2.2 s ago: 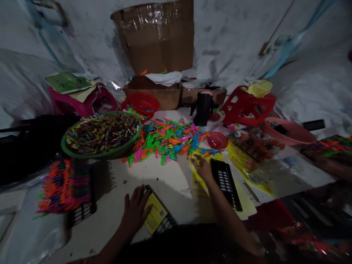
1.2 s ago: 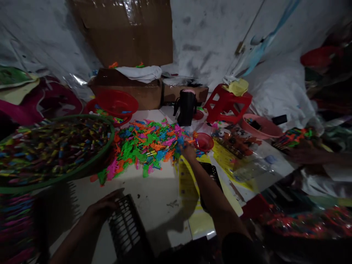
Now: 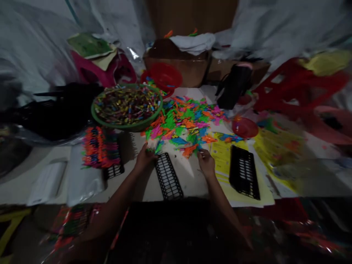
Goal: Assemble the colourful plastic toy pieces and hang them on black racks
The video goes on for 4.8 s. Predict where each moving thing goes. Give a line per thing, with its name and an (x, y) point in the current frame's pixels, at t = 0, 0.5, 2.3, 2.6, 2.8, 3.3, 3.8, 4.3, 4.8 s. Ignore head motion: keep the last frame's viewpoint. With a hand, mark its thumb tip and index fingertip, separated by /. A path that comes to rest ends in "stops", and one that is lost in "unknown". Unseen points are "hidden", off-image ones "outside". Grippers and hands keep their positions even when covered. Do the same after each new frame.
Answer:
orange plastic toy: hidden (190, 144) (185, 156) (185, 152) (179, 152) (169, 154) (170, 156) stops
blue plastic toy: hidden hidden (151, 148) (145, 153) (145, 154) (150, 157) (155, 158) (157, 158) (158, 159)
left hand: (156, 156)/(148, 143) (145, 152)/(143, 149) (149, 157)/(156, 156) (149, 163)/(144, 156) (149, 163)/(144, 162) (154, 162)/(154, 160) (156, 164)/(156, 163) stops
right hand: (197, 151)/(197, 149) (190, 148)/(193, 144) (187, 160)/(188, 160) (189, 159)/(189, 158) (181, 157)/(183, 156) (170, 158)/(171, 158) (170, 161)/(171, 159) stops

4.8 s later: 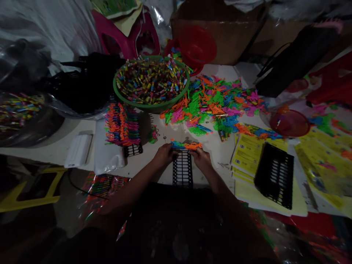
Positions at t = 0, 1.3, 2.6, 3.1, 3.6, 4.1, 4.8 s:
left hand: (175, 152)/(175, 151) (167, 135)/(170, 129) (174, 155)/(173, 153) (174, 155)/(173, 155) (175, 155)/(175, 153) (175, 154)/(173, 155) (172, 159)/(169, 152)
right hand: (191, 151)/(189, 149) (233, 135)/(232, 138) (189, 154)/(190, 154) (190, 153)/(190, 153) (190, 152)/(189, 152) (187, 153)/(189, 152) (209, 143)/(208, 143)

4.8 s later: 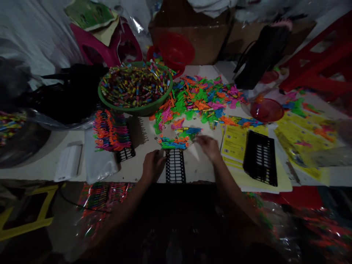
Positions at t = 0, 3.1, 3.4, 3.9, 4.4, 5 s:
blue plastic toy: hidden (218, 120) (218, 120) (221, 120) (213, 132) (196, 170)
right hand: (197, 137)/(197, 138) (178, 146)/(181, 146) (177, 146)/(180, 146) (211, 130)/(213, 129) (209, 144)/(210, 142) (192, 169)/(188, 168)

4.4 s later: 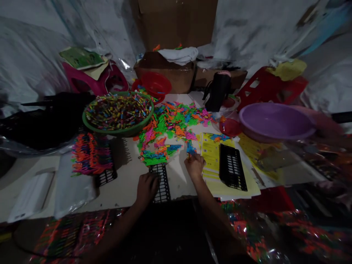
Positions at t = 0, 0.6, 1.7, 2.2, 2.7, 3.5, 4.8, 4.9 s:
blue plastic toy: (191, 148) (175, 183) (149, 168) (150, 166) (148, 165) (148, 165) hidden hidden
orange plastic toy: (195, 145) (195, 145) (170, 163) (164, 164) (161, 164) (161, 164) hidden hidden
blue plastic toy: hidden hidden hidden hidden hidden (199, 140) (134, 183) (139, 179)
blue plastic toy: hidden hidden hidden hidden hidden hidden (200, 140) (200, 151)
left hand: (158, 179)/(159, 177) (172, 188)/(171, 182) (150, 172)/(150, 172) (151, 171)/(149, 173) (150, 176)/(147, 171) (150, 175)/(149, 172) (143, 181)/(142, 180) (146, 178)/(145, 177)
right hand: (189, 159)/(191, 157) (173, 184)/(169, 183) (165, 166)/(168, 167) (163, 167)/(165, 167) (185, 154)/(183, 153) (202, 141)/(205, 138) (202, 149)/(204, 152) (195, 160)/(196, 161)

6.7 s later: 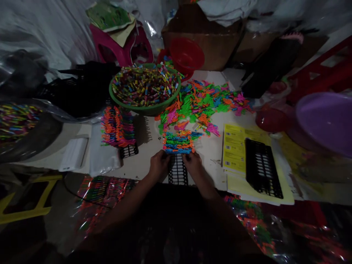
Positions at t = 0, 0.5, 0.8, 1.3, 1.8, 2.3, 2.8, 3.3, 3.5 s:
pink plastic toy: (213, 130) (208, 128) (220, 148) (168, 159) (167, 158) (160, 149) (167, 152) (173, 152) (174, 149)
orange plastic toy: hidden hidden hidden hidden (220, 129) (217, 142) (193, 155) (188, 151) (188, 150)
left hand: (170, 155)/(168, 155) (173, 164)/(172, 158) (181, 167)/(181, 156) (164, 166)/(164, 170) (162, 165)/(167, 168) (156, 163)/(159, 159) (168, 158)/(168, 157) (170, 155)/(171, 154) (171, 155)/(171, 154)
right hand: (183, 153)/(182, 152) (211, 132)/(213, 128) (232, 149)/(224, 147) (201, 114)/(201, 115) (223, 135)/(225, 134) (221, 154)/(220, 154) (190, 158)/(189, 156) (187, 155)/(187, 155) (187, 155)/(186, 155)

